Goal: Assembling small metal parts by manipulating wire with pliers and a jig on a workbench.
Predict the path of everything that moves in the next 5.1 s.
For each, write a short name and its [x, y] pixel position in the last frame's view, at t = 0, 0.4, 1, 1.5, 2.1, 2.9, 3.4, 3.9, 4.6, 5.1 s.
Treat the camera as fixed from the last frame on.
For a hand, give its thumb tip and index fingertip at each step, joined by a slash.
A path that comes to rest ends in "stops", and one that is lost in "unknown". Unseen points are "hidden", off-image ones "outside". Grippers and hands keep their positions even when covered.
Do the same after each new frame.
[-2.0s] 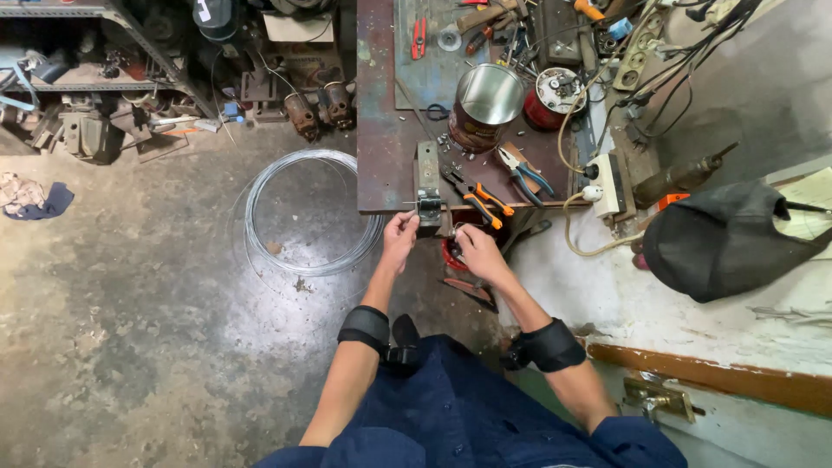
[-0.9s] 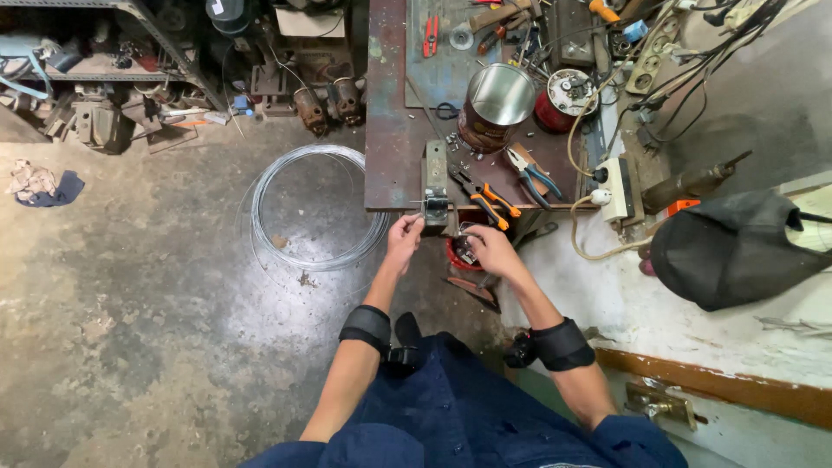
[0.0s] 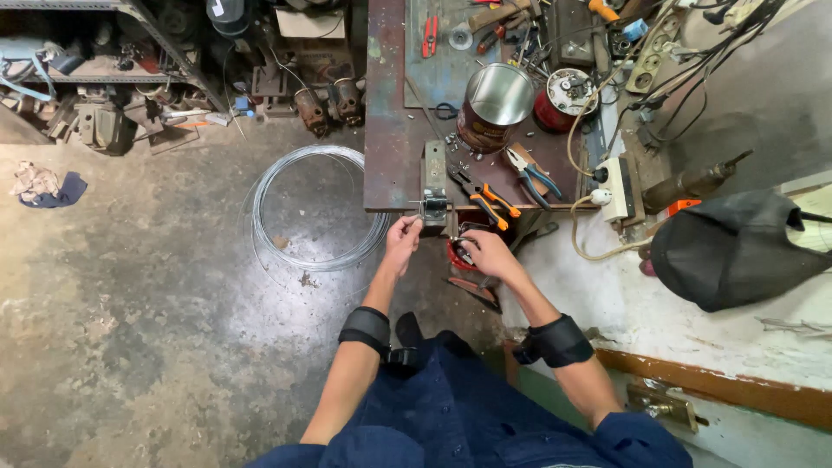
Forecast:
metal crank handle of the jig: [454, 230] [458, 181] [454, 230] [456, 230] [462, 188] [453, 191] [454, 210] [455, 233] [458, 177] [458, 230]
right hand: [466, 242]/[463, 238] [468, 171]/[467, 166] [464, 243]/[464, 239] [465, 246]/[465, 240] [469, 185]/[467, 182] [456, 193]/[459, 191] [456, 210]/[456, 206] [462, 246]/[462, 242] [462, 166]/[463, 161] [464, 236]/[464, 238]

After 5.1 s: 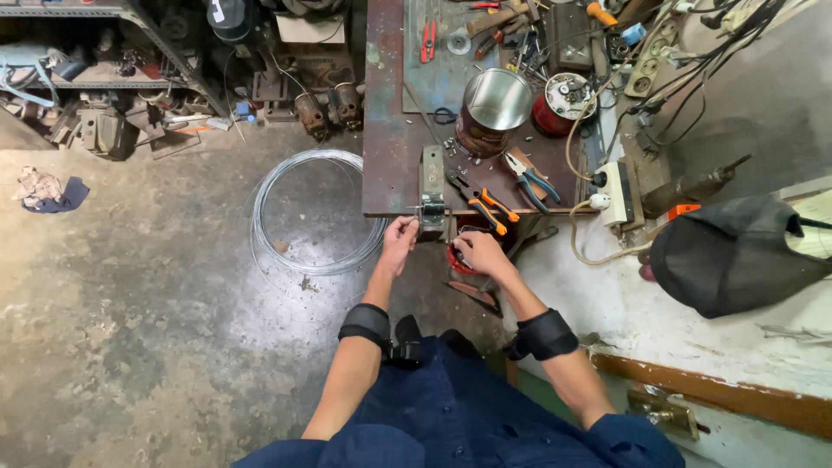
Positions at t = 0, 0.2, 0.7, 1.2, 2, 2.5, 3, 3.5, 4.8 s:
metal crank handle of the jig: [451, 234] [459, 226] [450, 200] [459, 227] [454, 233] [458, 183] [453, 232] [462, 190] [458, 184]
right hand: [456, 240]/[457, 242] [467, 235]/[468, 230] [453, 192]/[452, 192] [466, 232]/[468, 234] [458, 244]/[461, 246] [465, 168]/[464, 168] [458, 240]/[460, 240] [472, 183]/[471, 184] [464, 169]/[463, 172]

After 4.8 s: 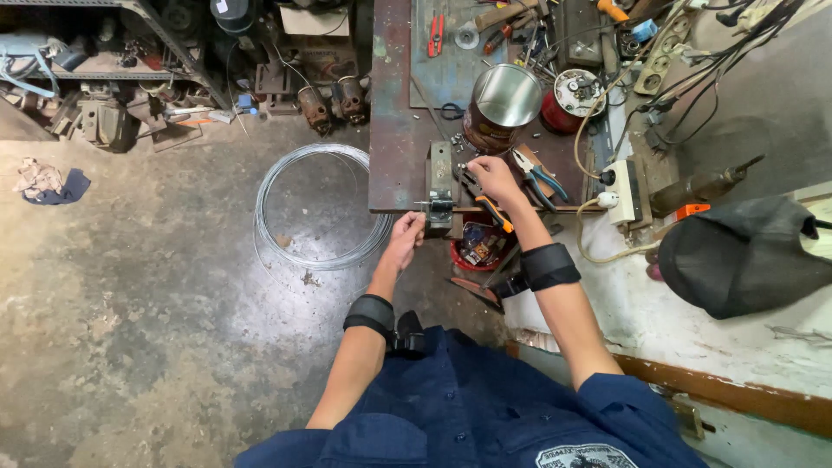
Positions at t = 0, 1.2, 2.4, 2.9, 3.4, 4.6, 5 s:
metal crank handle of the jig: [462, 181] [461, 182] [460, 213] [466, 180] [458, 230] [472, 196] [461, 194]
right hand: [468, 165]/[466, 169] [471, 167]/[467, 174] [462, 214]/[463, 213] [472, 164]/[474, 175] [467, 237]/[470, 246] [480, 197]/[483, 207] [463, 186]/[462, 194]

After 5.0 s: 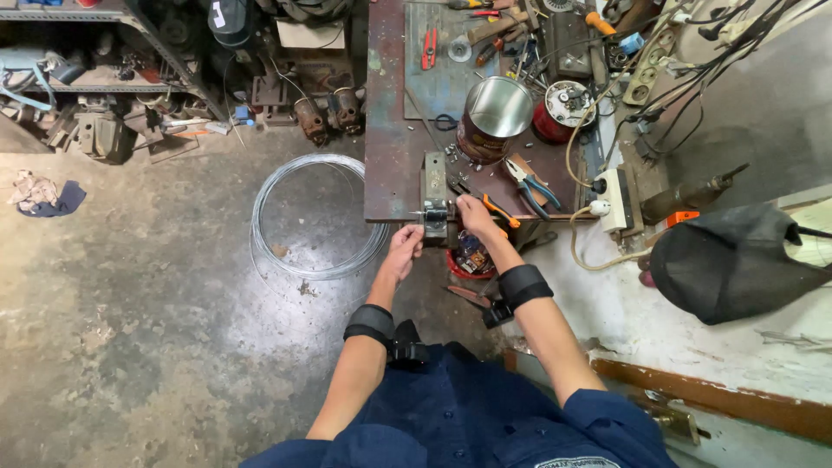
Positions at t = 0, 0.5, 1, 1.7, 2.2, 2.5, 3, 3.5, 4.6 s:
metal crank handle of the jig: [455, 205] [463, 224] [451, 213] [453, 189] [455, 233] [458, 188] [453, 233] stops
right hand: [458, 197]/[456, 206] [471, 228]/[471, 238] [453, 206]/[452, 215] [459, 175]/[458, 181] [465, 246]/[467, 248] [466, 178]/[467, 175] [457, 244]/[458, 238] [465, 248]/[465, 243] [458, 234]/[459, 235]

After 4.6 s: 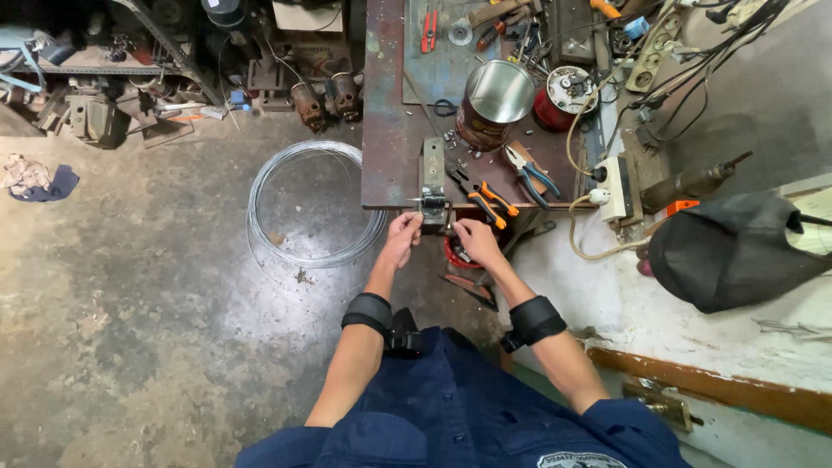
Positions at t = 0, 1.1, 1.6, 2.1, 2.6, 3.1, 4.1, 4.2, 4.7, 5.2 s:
metal crank handle of the jig: [450, 221] [456, 175] [455, 226] [454, 182] [456, 221] [459, 200] [457, 172] [462, 168] [457, 227] [459, 218]
silver steel wire: [416, 216] [416, 215] [419, 214] [417, 215] [421, 213] [422, 210] [414, 203] [413, 203] [405, 189] [410, 188]
left hand: [420, 215]/[422, 218] [422, 214]/[422, 219] [423, 214]/[423, 218] [421, 214]/[421, 218] [424, 212]/[425, 216] [426, 210]/[427, 215] [419, 205]/[420, 207] [417, 203]/[419, 206] [407, 173]/[405, 168] [462, 155]/[462, 149]
right hand: [456, 223]/[457, 224] [462, 158]/[465, 164] [466, 234]/[468, 235] [458, 170]/[459, 179] [462, 225]/[464, 230] [463, 194]/[463, 194] [462, 167]/[465, 159] [467, 161]/[470, 154] [458, 247]/[468, 239] [473, 243]/[482, 223]

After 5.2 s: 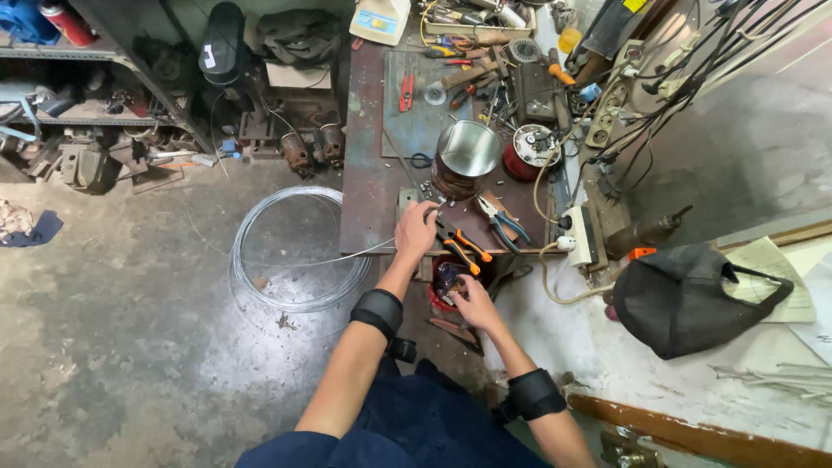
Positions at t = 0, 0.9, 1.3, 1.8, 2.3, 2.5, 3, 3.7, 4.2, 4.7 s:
right hand: [449, 294]/[458, 274] [466, 266]/[461, 245] [465, 258]/[467, 245] [463, 258]/[467, 258] [453, 260]/[454, 260] [453, 260]/[453, 261] [454, 258]/[451, 257] [457, 260]/[455, 259] [457, 257]/[451, 265] [435, 271]/[436, 276]

